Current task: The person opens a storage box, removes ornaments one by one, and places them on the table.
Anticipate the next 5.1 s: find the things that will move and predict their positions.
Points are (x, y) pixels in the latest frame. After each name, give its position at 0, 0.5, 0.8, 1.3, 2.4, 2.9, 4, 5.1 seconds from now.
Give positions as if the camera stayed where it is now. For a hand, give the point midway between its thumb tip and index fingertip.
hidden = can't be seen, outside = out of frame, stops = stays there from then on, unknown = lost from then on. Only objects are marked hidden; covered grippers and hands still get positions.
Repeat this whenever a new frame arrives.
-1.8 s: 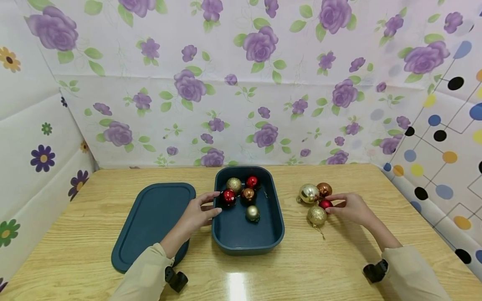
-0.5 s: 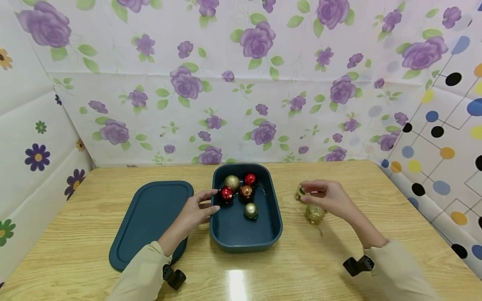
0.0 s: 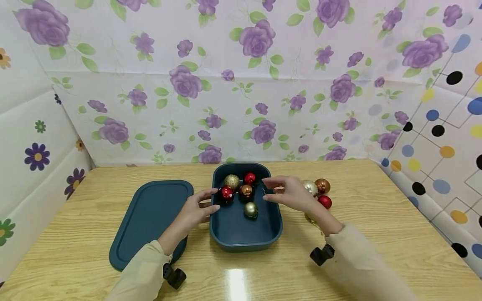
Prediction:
shiny copper ball ornament: (246, 192) (246, 192) (245, 192) (244, 192) (253, 188) (277, 177) (347, 184) (340, 192)
right hand: (260, 188) (242, 187) (240, 188) (240, 189) (251, 186) (277, 175) (344, 179) (335, 187)

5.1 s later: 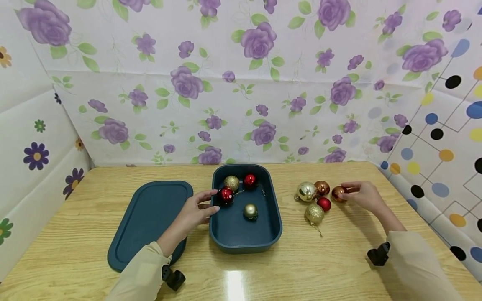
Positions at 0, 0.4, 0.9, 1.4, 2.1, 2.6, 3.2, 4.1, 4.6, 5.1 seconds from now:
small smooth gold ball ornament: (251, 212) (251, 212) (251, 212) (251, 212) (251, 212) (251, 212) (251, 212) (249, 212) (257, 204) (287, 199)
right hand: (334, 189) (333, 189) (332, 190) (331, 191) (307, 176) (265, 184) (243, 204) (244, 207) (253, 201) (285, 196)

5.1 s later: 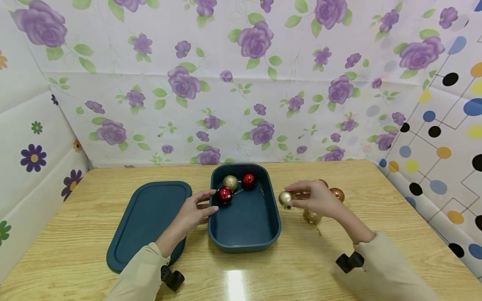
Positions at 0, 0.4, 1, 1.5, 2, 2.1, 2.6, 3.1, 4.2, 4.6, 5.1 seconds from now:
small smooth gold ball ornament: (285, 198) (319, 197) (338, 209) stops
right hand: (283, 195) (315, 194) (335, 203) (334, 207) (332, 207) (332, 206) (329, 198) (290, 187) (224, 193) (222, 195) (222, 201)

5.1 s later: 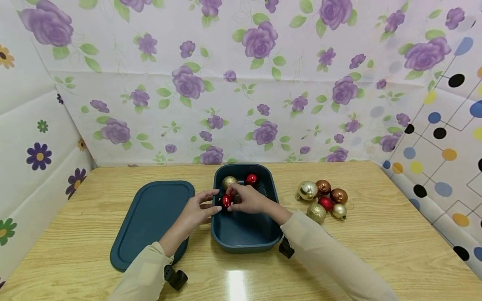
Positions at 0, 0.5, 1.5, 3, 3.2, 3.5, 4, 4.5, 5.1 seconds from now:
red polka-dot ball ornament: (227, 201) (235, 200) (304, 197) (336, 223) stops
right hand: (225, 201) (234, 198) (302, 195) (332, 221) (333, 221) (335, 219) (316, 199) (277, 181) (236, 183)

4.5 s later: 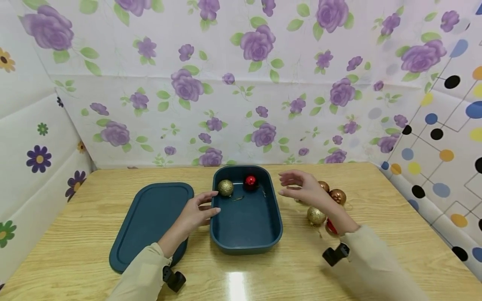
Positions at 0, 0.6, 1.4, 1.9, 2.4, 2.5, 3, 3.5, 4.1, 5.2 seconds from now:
glittery gold ball ornament: (225, 188) (225, 188) (226, 195) (226, 203) (244, 188) (251, 186) (294, 172) (330, 168) (338, 178) (335, 183)
right hand: (275, 182) (235, 184) (225, 189) (222, 199) (243, 185) (250, 182) (292, 168) (328, 165) (334, 174) (333, 174)

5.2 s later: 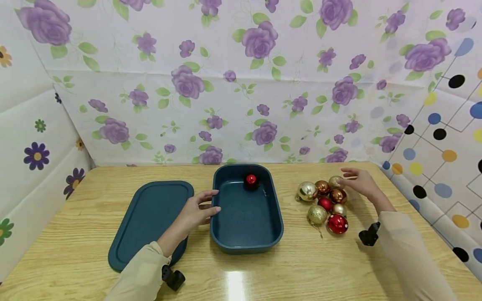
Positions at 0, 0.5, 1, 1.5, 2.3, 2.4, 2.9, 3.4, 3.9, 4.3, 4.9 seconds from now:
plain shiny red ball ornament: (252, 181) (252, 181) (252, 181) (252, 181) (251, 180) (250, 181) (250, 180) (248, 183) (255, 187) (287, 182) (341, 183)
right hand: (334, 173) (329, 163) (295, 164) (262, 172) (246, 178) (246, 179) (247, 179) (245, 182) (254, 185) (286, 179) (338, 181)

